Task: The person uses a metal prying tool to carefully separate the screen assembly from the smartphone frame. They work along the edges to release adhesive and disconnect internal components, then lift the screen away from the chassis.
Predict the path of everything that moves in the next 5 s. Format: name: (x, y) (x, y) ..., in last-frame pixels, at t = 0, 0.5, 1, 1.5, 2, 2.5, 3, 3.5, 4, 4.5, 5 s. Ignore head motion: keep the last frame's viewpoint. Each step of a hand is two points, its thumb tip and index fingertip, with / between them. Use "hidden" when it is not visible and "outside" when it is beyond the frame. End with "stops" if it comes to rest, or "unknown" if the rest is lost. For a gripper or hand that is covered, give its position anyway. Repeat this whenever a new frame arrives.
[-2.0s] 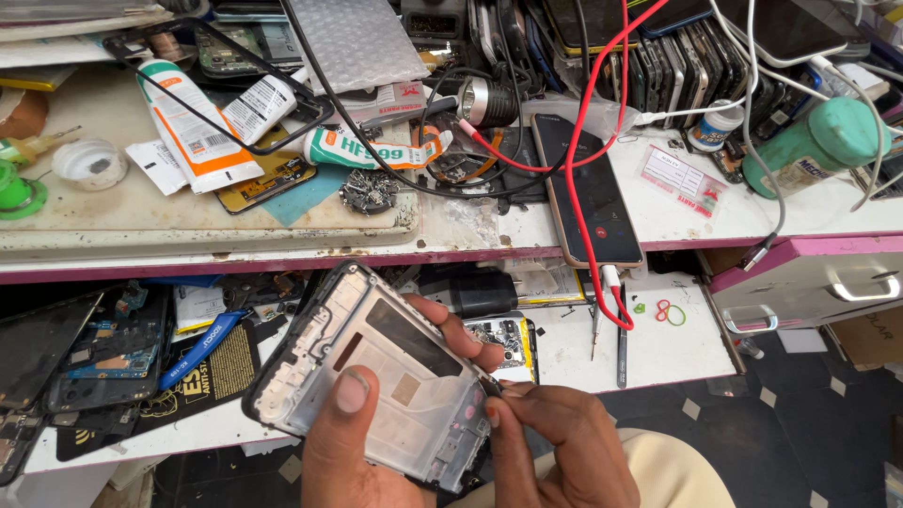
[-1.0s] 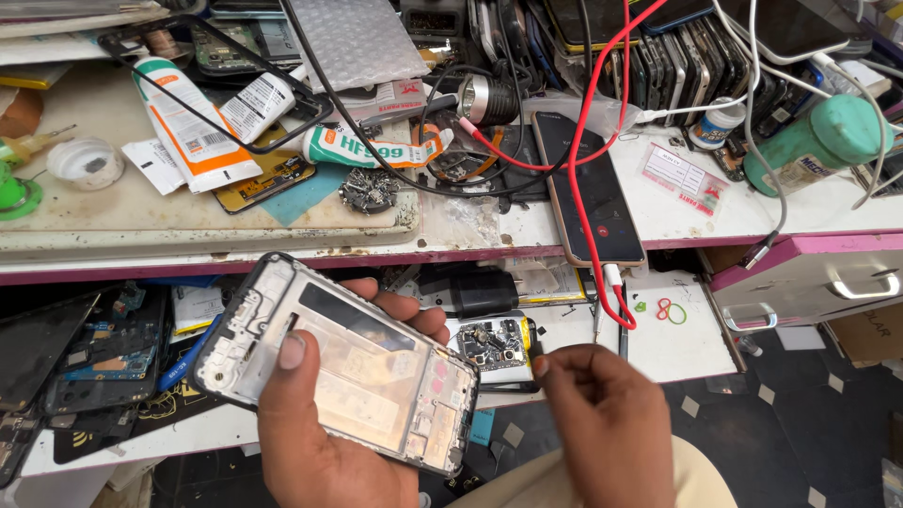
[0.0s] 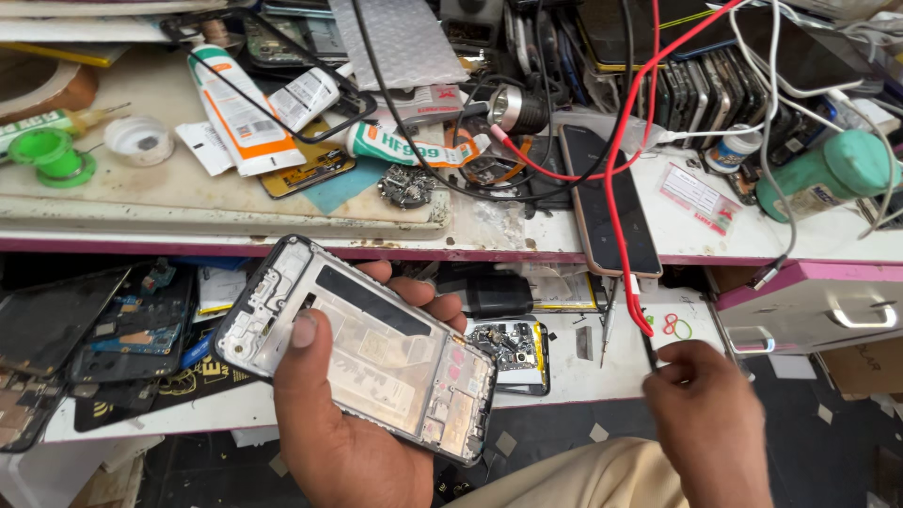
black metal tweezers: (649, 346) (675, 358) (667, 349) (651, 369) (510, 424) (516, 424) (516, 435) (519, 440) (528, 441) (532, 424) (530, 424)
left hand: (297, 318)/(376, 267) (203, 350)/(363, 258) (196, 336)/(366, 259) (192, 348)/(351, 268) (227, 372)/(384, 260) (227, 381)/(385, 261) (254, 394)/(397, 267) (248, 395)/(396, 270) (250, 392)/(394, 272) (232, 368)/(387, 269) (236, 372)/(390, 268)
right hand: (665, 375)/(670, 361) (686, 339)/(702, 328) (679, 330)/(684, 325) (605, 348)/(606, 341) (512, 416)/(518, 395) (512, 411)/(517, 395) (502, 422)/(502, 394) (503, 418)/(508, 399) (511, 420)/(512, 398) (521, 411)/(540, 395) (517, 411)/(537, 399)

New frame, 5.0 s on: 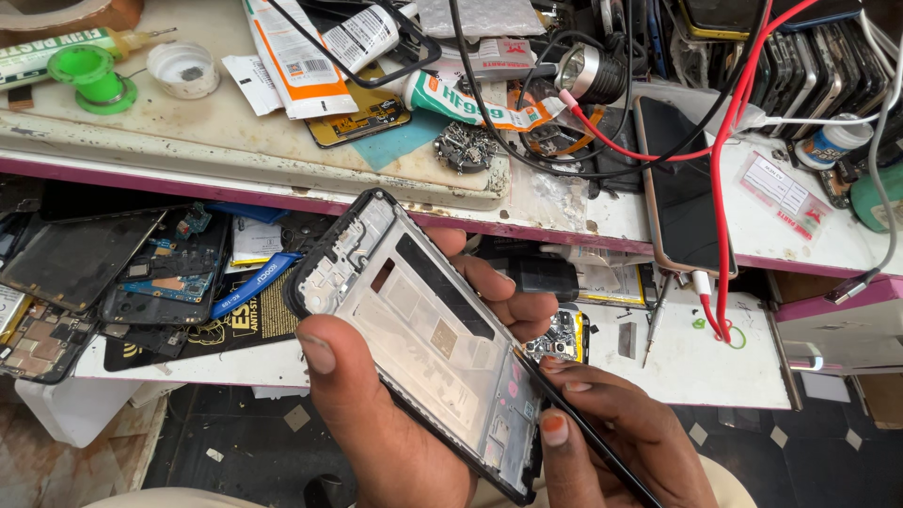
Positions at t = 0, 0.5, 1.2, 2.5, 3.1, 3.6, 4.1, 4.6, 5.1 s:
black metal tweezers: (590, 430) (581, 438) (583, 437) (587, 436) (593, 440) (596, 440) (589, 442) (587, 446) (595, 451)
left hand: (289, 340)/(447, 241) (308, 359)/(460, 245) (314, 356)/(456, 249) (302, 357)/(456, 245) (307, 373)/(463, 247) (285, 375)/(453, 250) (239, 354)/(446, 241) (267, 399)/(462, 252) (275, 404)/(477, 253)
right hand: (559, 409)/(582, 400) (545, 407)/(566, 395) (554, 403)/(572, 398) (555, 408)/(581, 398) (563, 409)/(586, 408) (569, 408)/(591, 407) (568, 417)/(594, 406) (560, 421)/(581, 409) (571, 425)/(596, 422)

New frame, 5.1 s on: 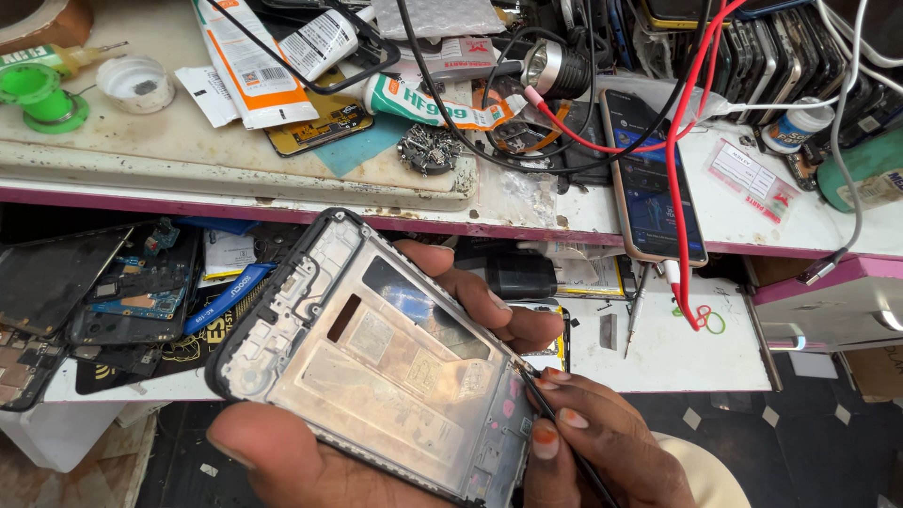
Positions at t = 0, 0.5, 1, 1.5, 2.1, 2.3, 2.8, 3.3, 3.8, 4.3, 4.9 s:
left hand: (206, 431)/(439, 257) (168, 409)/(432, 250) (165, 400)/(434, 252) (159, 400)/(424, 250) (165, 399)/(420, 250) (172, 409)/(421, 251) (193, 426)/(424, 256) (193, 424)/(428, 256) (179, 406)/(426, 252) (177, 392)/(426, 254) (170, 393)/(420, 251)
right hand: (550, 423)/(575, 418) (555, 422)/(579, 416) (553, 422)/(577, 416) (567, 421)/(590, 419) (564, 426)/(593, 419) (544, 427)/(571, 415) (543, 419)/(567, 410) (563, 412)/(586, 411) (567, 408)/(588, 410) (572, 409)/(590, 409) (573, 416)/(590, 411)

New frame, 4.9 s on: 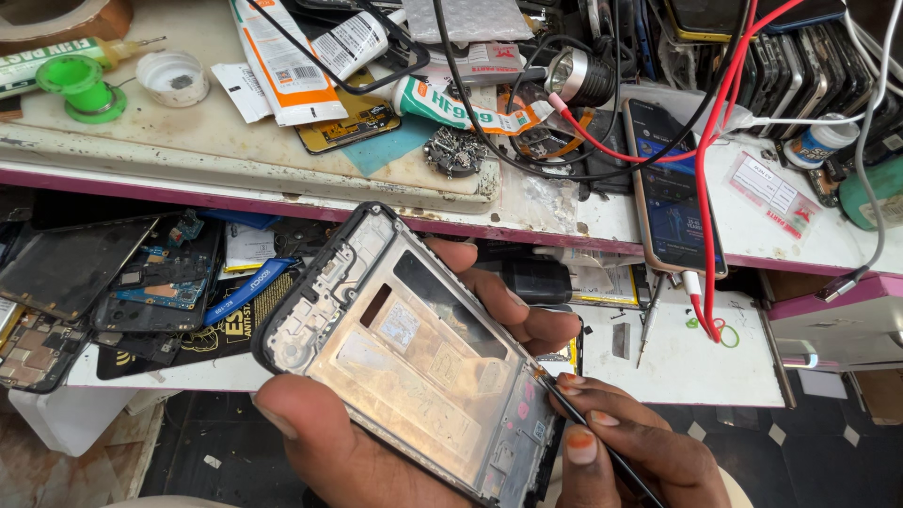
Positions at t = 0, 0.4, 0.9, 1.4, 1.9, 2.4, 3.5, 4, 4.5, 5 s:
left hand: (212, 384)/(448, 253) (211, 397)/(428, 245) (253, 412)/(446, 248) (270, 435)/(461, 252) (284, 446)/(467, 254) (270, 429)/(456, 253) (257, 417)/(448, 249) (265, 416)/(454, 252) (282, 417)/(466, 255) (275, 404)/(449, 247)
right hand: (590, 424)/(608, 420) (594, 418)/(614, 418) (570, 417)/(595, 411) (570, 414)/(593, 410) (574, 407)/(596, 412) (583, 407)/(603, 410) (588, 412)/(606, 412) stops

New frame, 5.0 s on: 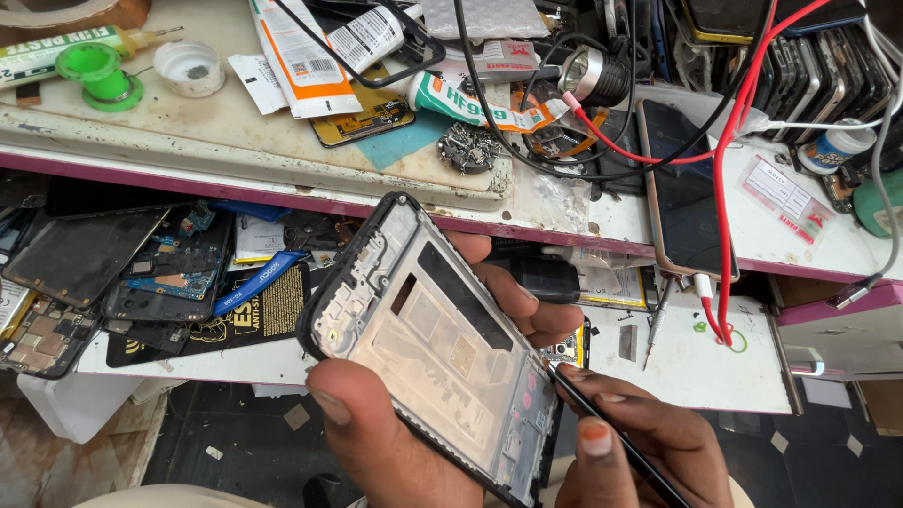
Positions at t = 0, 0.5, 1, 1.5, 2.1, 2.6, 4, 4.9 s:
smartphone chassis frame: (436, 349) (441, 349) (464, 336) (486, 349) (472, 352) (471, 355) (499, 362) (475, 365)
black metal tweezers: (624, 444) (632, 433) (644, 385) (706, 434) (705, 436) (714, 437) (728, 428) (743, 449)
left hand: (303, 389)/(464, 244) (341, 390)/(487, 246) (296, 331)/(466, 212) (430, 282)/(462, 261) (415, 284)/(456, 274) (408, 288)/(449, 274) (466, 316)/(478, 279) (376, 288)/(450, 278)
right hand: (599, 414)/(618, 409) (701, 427)/(653, 403) (657, 427)/(644, 388) (601, 434)/(640, 445) (652, 455)/(618, 469) (661, 454)/(620, 440) (657, 458)/(652, 430) (663, 467)/(627, 442)

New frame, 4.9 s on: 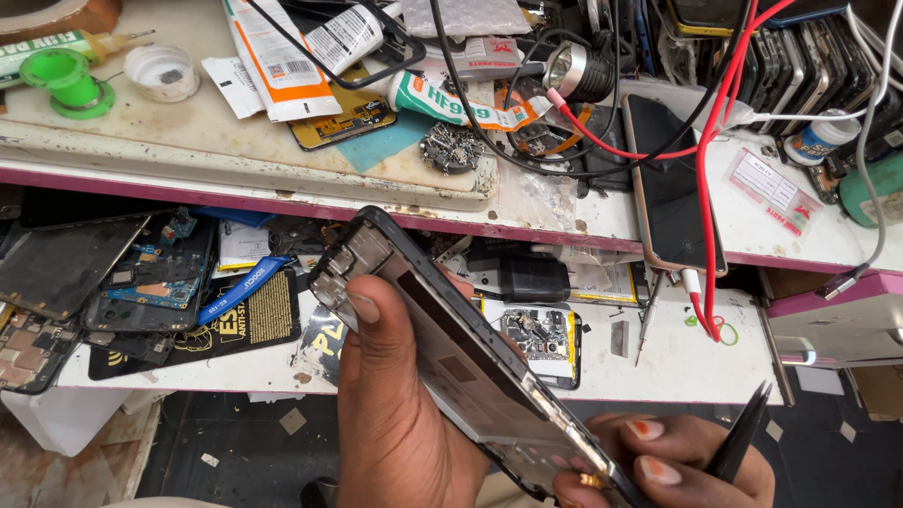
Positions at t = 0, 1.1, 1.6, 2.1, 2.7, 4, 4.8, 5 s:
smartphone chassis frame: (466, 364) (466, 369) (467, 362) (481, 364) (489, 369) (509, 390) (519, 396) (526, 399)
black metal tweezers: (736, 440) (716, 434) (711, 448) (690, 448) (664, 448) (720, 420) (705, 413) (704, 382)
left hand: (357, 292)/(435, 278) (361, 296)/(448, 291) (391, 302)/(434, 255) (448, 310)/(460, 280) (485, 337)/(479, 281) (517, 285)/(514, 262) (535, 302)/(514, 263) (555, 318)/(524, 275)
right hand: (657, 461)/(621, 435) (652, 458)/(622, 419) (720, 424)/(676, 415) (657, 463)/(638, 462) (728, 461)/(693, 452) (670, 441)/(728, 415) (634, 420)/(694, 382) (627, 422)/(669, 365)

